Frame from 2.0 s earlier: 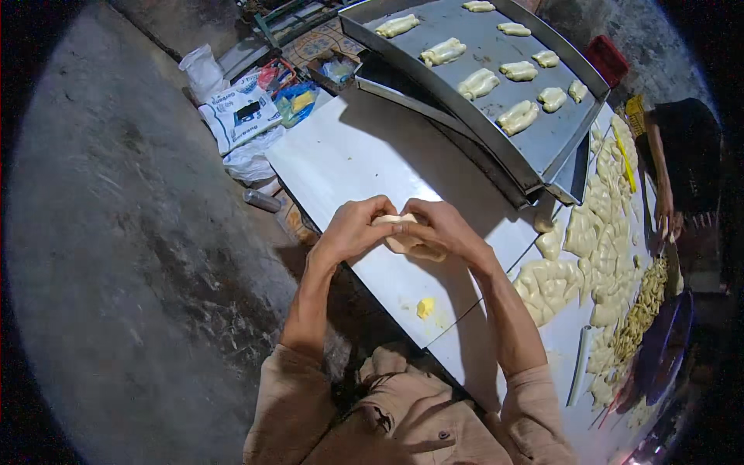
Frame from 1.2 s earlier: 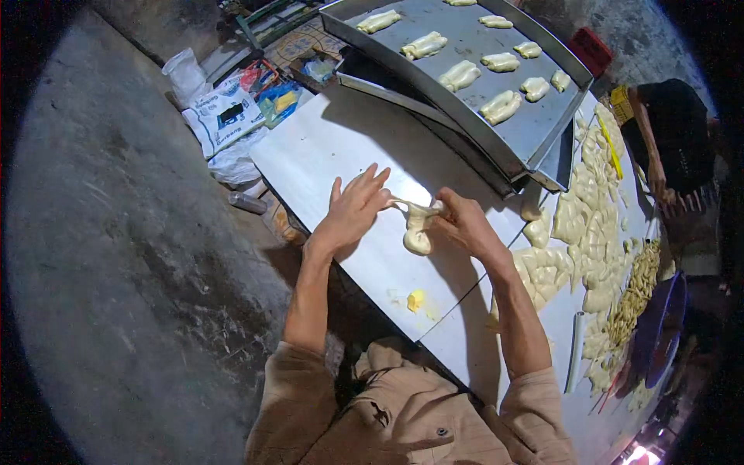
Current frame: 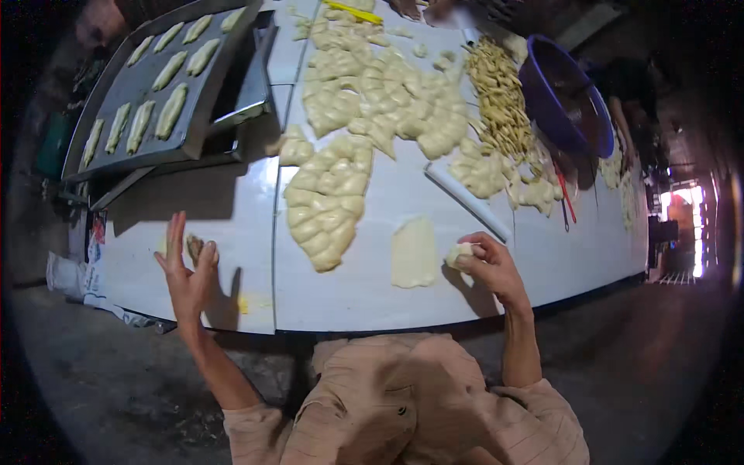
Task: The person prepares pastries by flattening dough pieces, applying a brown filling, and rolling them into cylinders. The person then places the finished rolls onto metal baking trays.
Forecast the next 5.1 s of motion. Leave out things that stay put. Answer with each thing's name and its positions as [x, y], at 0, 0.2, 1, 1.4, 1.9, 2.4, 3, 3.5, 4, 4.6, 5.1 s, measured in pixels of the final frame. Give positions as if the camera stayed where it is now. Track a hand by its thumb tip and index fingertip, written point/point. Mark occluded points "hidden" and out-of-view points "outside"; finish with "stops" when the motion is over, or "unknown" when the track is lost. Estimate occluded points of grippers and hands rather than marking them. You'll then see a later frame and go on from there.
dough piece: [459, 255] [472, 271] [473, 261] [483, 253] stops
white rolling pin: [467, 201] [467, 201] [467, 201] [471, 204] [478, 244] [480, 234] [475, 291] [470, 250] [470, 217] [509, 217] [509, 217]
left hand: [210, 245]/[189, 215] [355, 267]/[348, 229] [468, 304]/[461, 259] [469, 302]/[470, 264] [456, 224]/[443, 194] [470, 214]/[456, 167] [463, 291]/[458, 260] [453, 225]/[441, 194] [458, 169]/[444, 131] [414, 264]/[390, 220] [406, 264]/[384, 219]
right hand: [457, 258]/[453, 239] [469, 267]/[469, 252] [466, 297]/[469, 261] [480, 228]/[484, 208] [483, 234]/[491, 206] [491, 256]/[489, 229] [480, 297]/[482, 273] [478, 237]/[488, 207] [483, 225]/[487, 193] [417, 272]/[416, 225] [417, 288]/[413, 240]

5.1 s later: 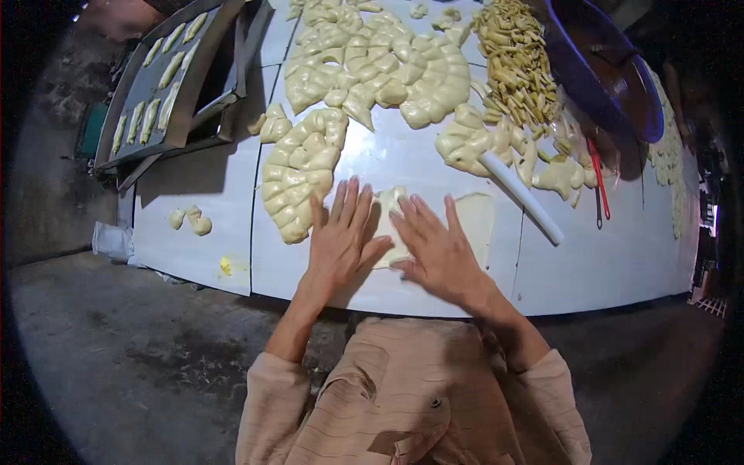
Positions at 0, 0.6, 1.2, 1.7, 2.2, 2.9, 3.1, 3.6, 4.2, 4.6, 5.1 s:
white rolling pin: [521, 198] [521, 198] [521, 191] [537, 224] stops
red spatula: [599, 176] [599, 176] [599, 176] [599, 176] [633, 174] [589, 93] [599, 101] [617, 107] [564, 201] [500, 232] [505, 237]
left hand: [389, 240]/[366, 189] [400, 302]/[389, 259] [463, 307]/[465, 258] [469, 252]/[450, 197] [437, 275]/[394, 244] [406, 278]/[363, 271] [405, 278]/[365, 268] [408, 277]/[372, 266] [426, 274]/[395, 256] [433, 274]/[404, 255] [436, 276]/[410, 252]
right hand: [390, 268]/[393, 214] [450, 309]/[461, 265] [525, 214]/[531, 191] [593, 200]/[606, 181] [633, 196]/[633, 190] [601, 100]/[596, 89] [610, 105]/[601, 97] [623, 109]/[613, 104] [582, 202]/[567, 183] [514, 239]/[511, 221] [520, 245]/[520, 227]

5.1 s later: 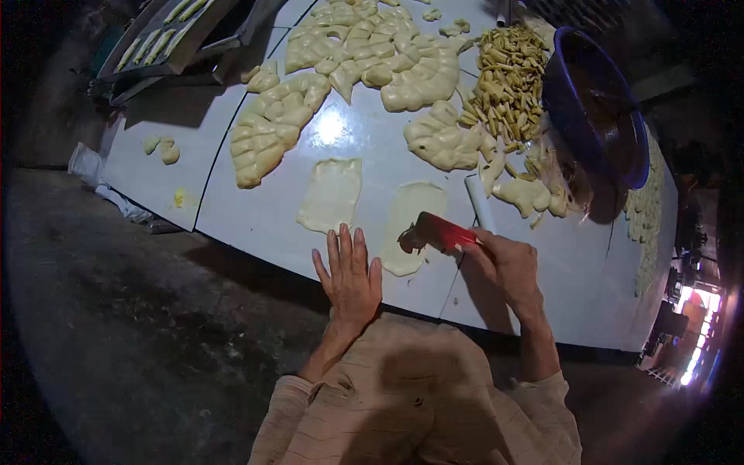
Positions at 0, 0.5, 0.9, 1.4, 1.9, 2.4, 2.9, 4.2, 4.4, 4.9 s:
red spatula: [452, 235] [404, 210] [371, 208] [376, 197] [418, 170] [607, 165] [599, 197] [565, 218] stops
banana slice: hidden hidden hidden hidden hidden hidden hidden [443, 215] [409, 246] [406, 246]
left hand: [376, 260]/[355, 228] [377, 267]/[347, 224] [370, 244]/[339, 193] [363, 253]/[343, 207] [349, 261]/[334, 219] [336, 254]/[326, 222] [329, 258]/[326, 232] [333, 258]/[327, 231] [352, 269]/[353, 248] [379, 267]/[385, 257]
right hand: [466, 248]/[470, 230] [426, 221]/[428, 209] [391, 218]/[398, 204] [396, 211]/[399, 199] [441, 189]/[434, 195] [612, 191]/[614, 183] [590, 217]/[586, 215] [453, 218]/[455, 207] [414, 256]/[418, 241] [412, 271]/[415, 255]

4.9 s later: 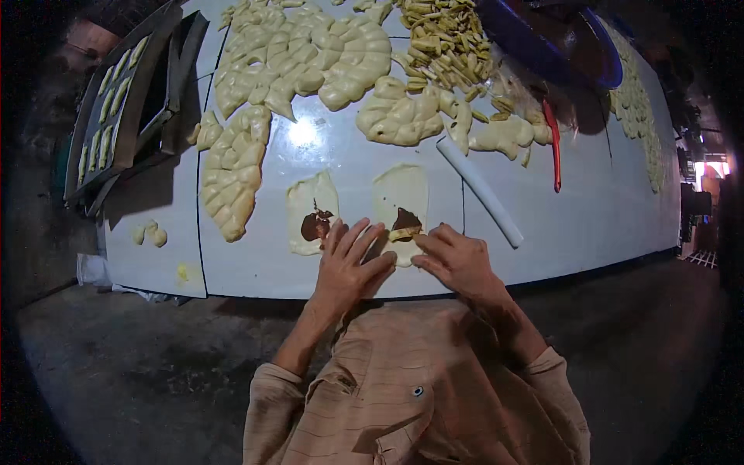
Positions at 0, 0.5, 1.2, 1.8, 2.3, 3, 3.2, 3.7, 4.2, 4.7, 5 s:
dough piece: [401, 214] [401, 208] [400, 205] [403, 201] [401, 195] [403, 196] [407, 194] [400, 183] [405, 175] [403, 163] [416, 189]
left hand: [387, 264]/[388, 252] [379, 228]/[379, 218] [385, 221]/[377, 211] [375, 223]/[383, 208] [386, 212]/[385, 199] [404, 222]/[389, 159] [393, 222]/[390, 169] [377, 199]/[384, 180] [380, 191]/[389, 170] [386, 170]/[392, 151] [392, 198]/[398, 184]
right hand: [418, 256]/[415, 239] [424, 229]/[422, 217] [426, 214]/[430, 211] [423, 220]/[423, 206] [418, 203]/[421, 199] [416, 216]/[419, 167] [422, 219]/[421, 174] [420, 202]/[420, 182] [425, 189]/[415, 169] [417, 175]/[417, 157] [434, 197]/[431, 182]

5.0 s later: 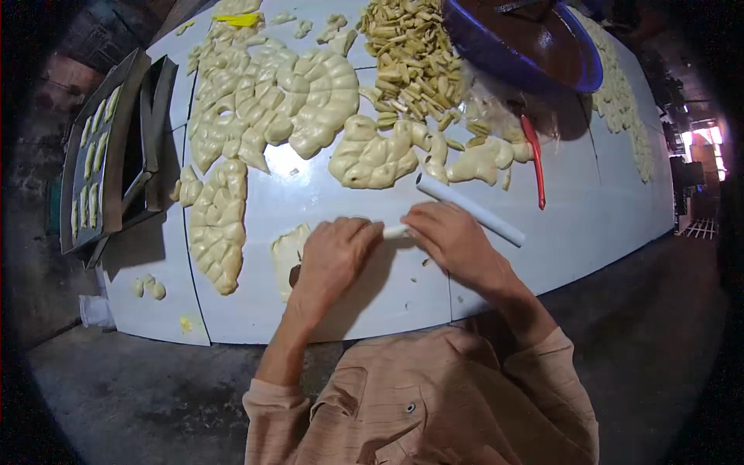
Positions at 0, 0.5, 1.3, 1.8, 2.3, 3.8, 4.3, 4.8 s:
dough piece: [395, 231] [402, 255] stops
banana slice: hidden hidden hidden hidden [422, 91] [312, 281] [316, 280] [318, 279]
left hand: [373, 241]/[378, 227] [358, 285]/[354, 255] [266, 305]/[258, 289] [282, 311]/[277, 298] [287, 307]/[281, 295] [300, 289]/[296, 279] [303, 290]/[297, 279] [298, 298]/[292, 291]
right hand: [415, 236]/[410, 221] [428, 125]/[429, 113] [429, 103]/[439, 99] [436, 105]/[441, 97] [416, 94]/[424, 86] [323, 283]/[321, 268] [331, 287]/[327, 276] [339, 288]/[340, 279]

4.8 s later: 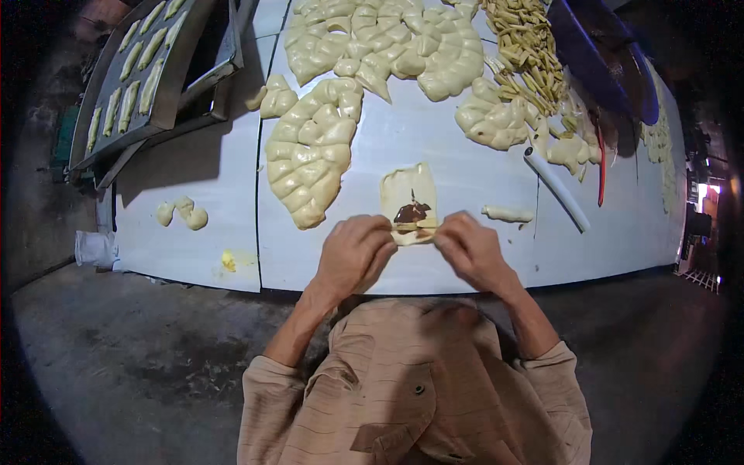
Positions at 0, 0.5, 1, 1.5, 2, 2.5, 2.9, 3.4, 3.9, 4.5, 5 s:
flattened dough piece: [409, 206] [409, 199] [409, 194] [408, 190] [410, 194] [406, 180] [408, 178] [404, 170] [404, 164] [496, 184] [523, 196]
left hand: [390, 244]/[385, 235] [383, 233]/[389, 215] [388, 199]/[381, 195] [393, 214]/[393, 195] [412, 226]/[403, 165] [388, 201]/[389, 186] [391, 198]/[395, 177] [383, 179]/[387, 155] [387, 179]/[387, 156] [472, 188]/[476, 174] [510, 201]/[508, 180]
right hand: [439, 239]/[440, 230] [438, 228]/[433, 211] [433, 193]/[438, 189] [429, 205]/[433, 188] [418, 214]/[418, 164] [430, 194]/[432, 179] [432, 197]/[425, 175] [428, 183]/[419, 158] [425, 172]/[422, 150] [515, 188]/[508, 179] [532, 208]/[534, 188]

